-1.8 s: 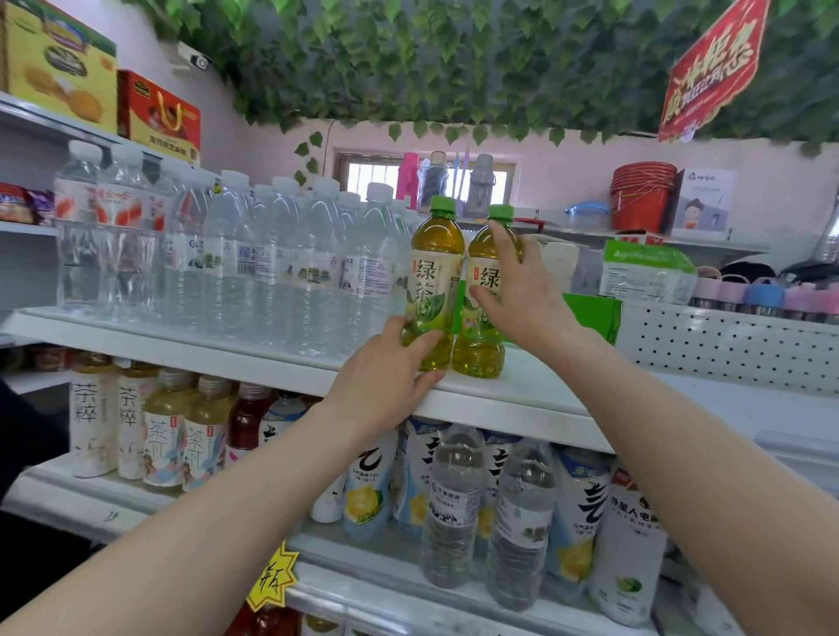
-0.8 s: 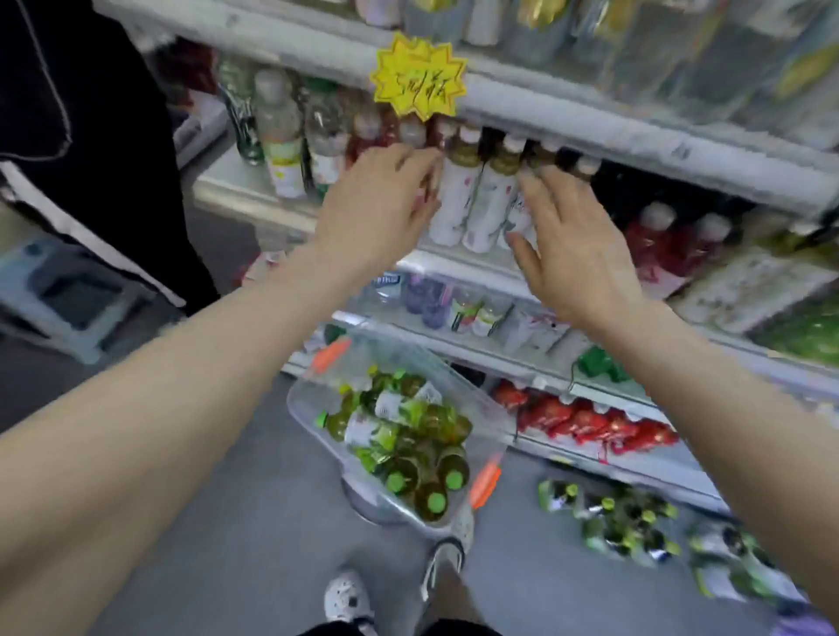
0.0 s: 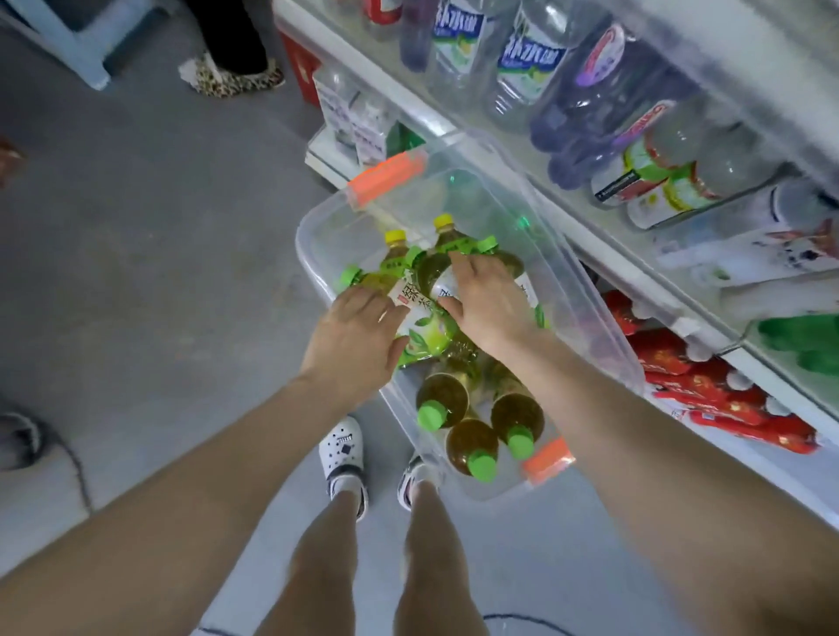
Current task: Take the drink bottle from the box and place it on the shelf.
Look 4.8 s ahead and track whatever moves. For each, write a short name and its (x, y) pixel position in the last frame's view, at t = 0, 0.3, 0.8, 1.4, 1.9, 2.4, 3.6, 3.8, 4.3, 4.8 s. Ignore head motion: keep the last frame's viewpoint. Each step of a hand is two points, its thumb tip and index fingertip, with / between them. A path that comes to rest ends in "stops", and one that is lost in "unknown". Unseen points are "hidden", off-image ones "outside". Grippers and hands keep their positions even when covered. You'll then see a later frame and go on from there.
small green tea bottle with green cap: (447, 285) (441, 284) (541, 309) (532, 304) (507, 298) (630, 362) hidden hidden hidden hidden
small green tea bottle with green cap: (405, 312) (405, 312) (413, 297) (454, 285) (420, 292) (457, 355) hidden hidden hidden hidden
left hand: (402, 338)/(394, 317) (398, 340)/(389, 313) (451, 315)/(418, 263) (470, 296)/(418, 235) (452, 285)/(401, 265) (500, 346)/(449, 279) unknown
right hand: (445, 298)/(460, 257) (430, 287)/(444, 240) (517, 292)/(557, 245) (508, 286)/(543, 243) (480, 301)/(534, 239) (617, 315)/(714, 270) unknown

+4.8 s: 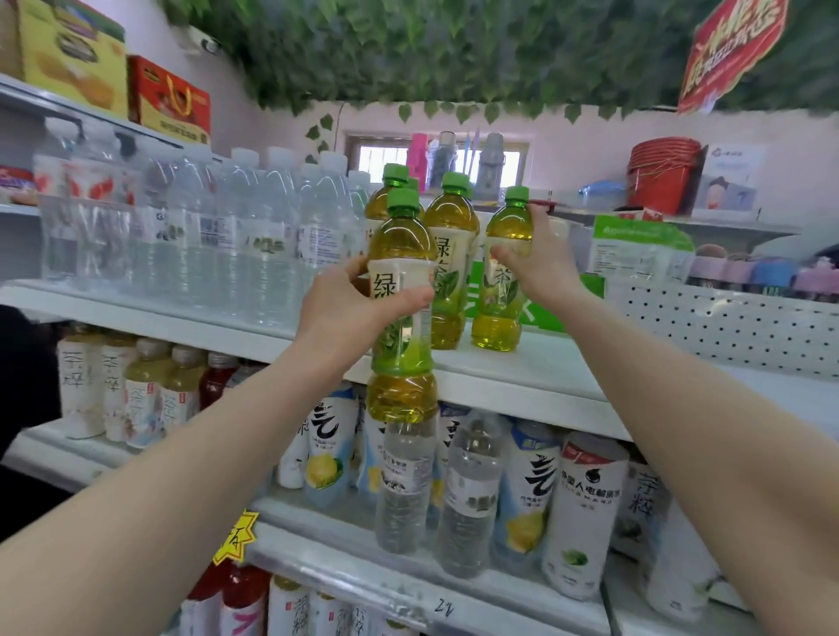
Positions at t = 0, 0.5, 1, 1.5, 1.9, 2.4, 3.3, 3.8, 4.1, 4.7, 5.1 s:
small green tea bottle with green cap: (402, 308) (421, 330) (502, 289) (508, 273) (504, 273) (503, 274) hidden hidden hidden hidden hidden
left hand: (433, 295)/(407, 272) (454, 324)/(423, 293) (459, 315)/(432, 281) (454, 356)/(436, 306) (457, 351)/(435, 309) (455, 346)/(435, 308) (181, 568)/(201, 510) outside outside outside outside
right hand: (492, 246)/(531, 201) (443, 231)/(455, 225) (474, 210)/(506, 192) (482, 215)/(525, 176) (489, 275)/(509, 183) (496, 277)/(514, 195) (330, 594)/(351, 524) outside outside outside outside

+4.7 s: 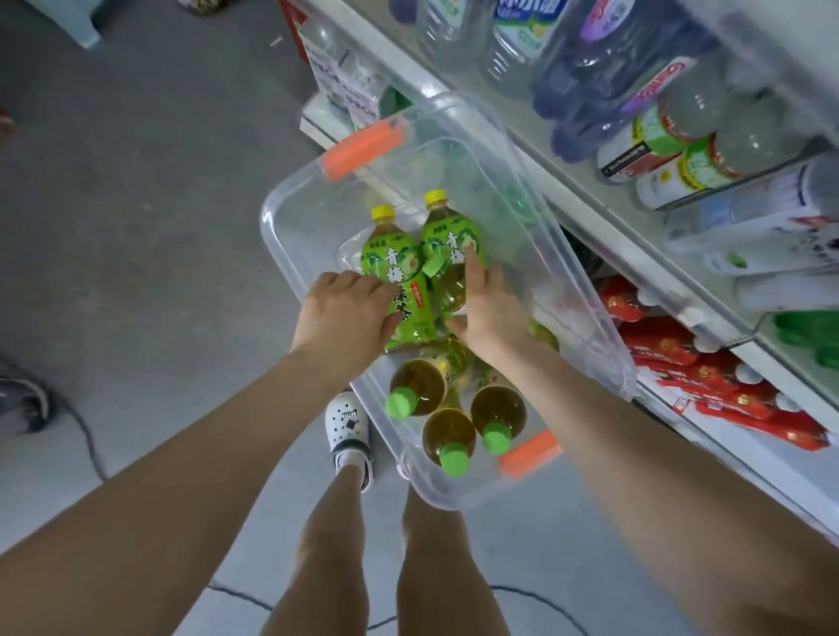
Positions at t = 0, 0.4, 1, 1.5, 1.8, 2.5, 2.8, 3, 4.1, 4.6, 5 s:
small green tea bottle with green cap: (461, 298) (489, 305) (512, 306) (515, 302) (530, 306) outside hidden hidden hidden hidden hidden
small green tea bottle with green cap: (422, 382) (431, 377) (437, 289) (437, 298) (441, 313) (528, 569) hidden hidden hidden hidden hidden
left hand: (400, 314)/(386, 297) (438, 414)/(418, 354) (445, 241)/(426, 239) (466, 302)/(410, 280) (470, 313)/(414, 279) (633, 635)/(560, 441) unknown
right hand: (449, 320)/(469, 244) (470, 326)/(502, 277) (479, 307)/(523, 257) (488, 291)/(527, 247) (507, 285)/(540, 250) unknown

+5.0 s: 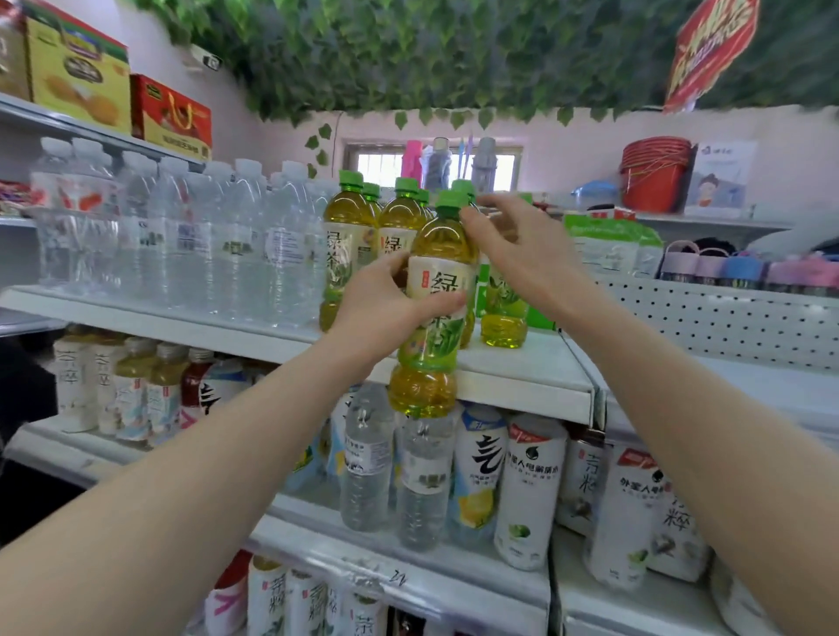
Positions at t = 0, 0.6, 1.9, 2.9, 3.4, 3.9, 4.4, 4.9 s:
small green tea bottle with green cap: (435, 304) (516, 245) (509, 267) stops
left hand: (466, 298)/(442, 272) (478, 339)/(462, 279) (355, 351)/(357, 314) outside outside outside outside outside
right hand: (460, 212)/(475, 195) (488, 180)/(534, 138) (423, 281)/(443, 233) outside outside outside outside outside

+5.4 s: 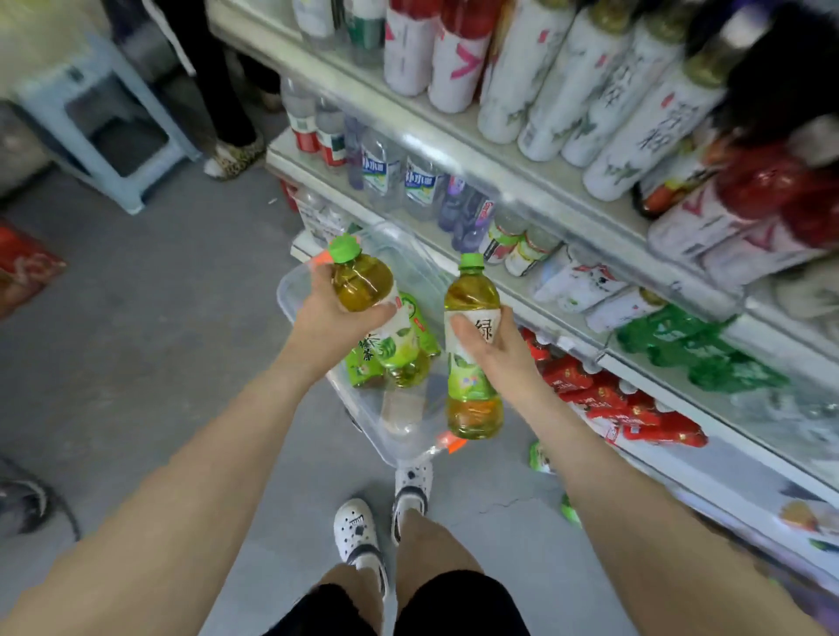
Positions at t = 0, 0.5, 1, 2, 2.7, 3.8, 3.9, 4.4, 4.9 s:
small green tea bottle with green cap: (473, 348) (720, 321) hidden hidden hidden hidden hidden hidden hidden
small green tea bottle with green cap: (380, 312) (485, 255) hidden hidden hidden hidden hidden hidden hidden
left hand: (400, 304)/(351, 268) (558, 229)/(478, 130) unknown
right hand: (450, 319)/(472, 308) (729, 258)/(753, 233) unknown

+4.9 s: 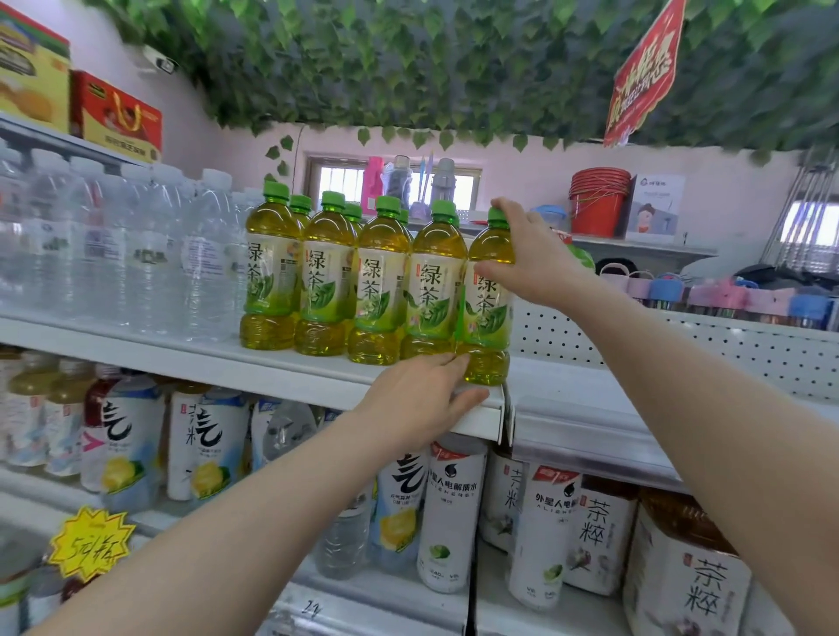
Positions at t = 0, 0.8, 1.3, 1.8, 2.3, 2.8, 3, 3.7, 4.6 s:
small green tea bottle with green cap: (488, 296) (422, 308) hidden hidden hidden hidden hidden hidden hidden
left hand: (486, 387)/(467, 346) (203, 458)/(212, 419) outside outside outside outside outside outside outside
right hand: (474, 266)/(494, 199) (343, 448)/(360, 388) outside outside outside outside outside outside outside

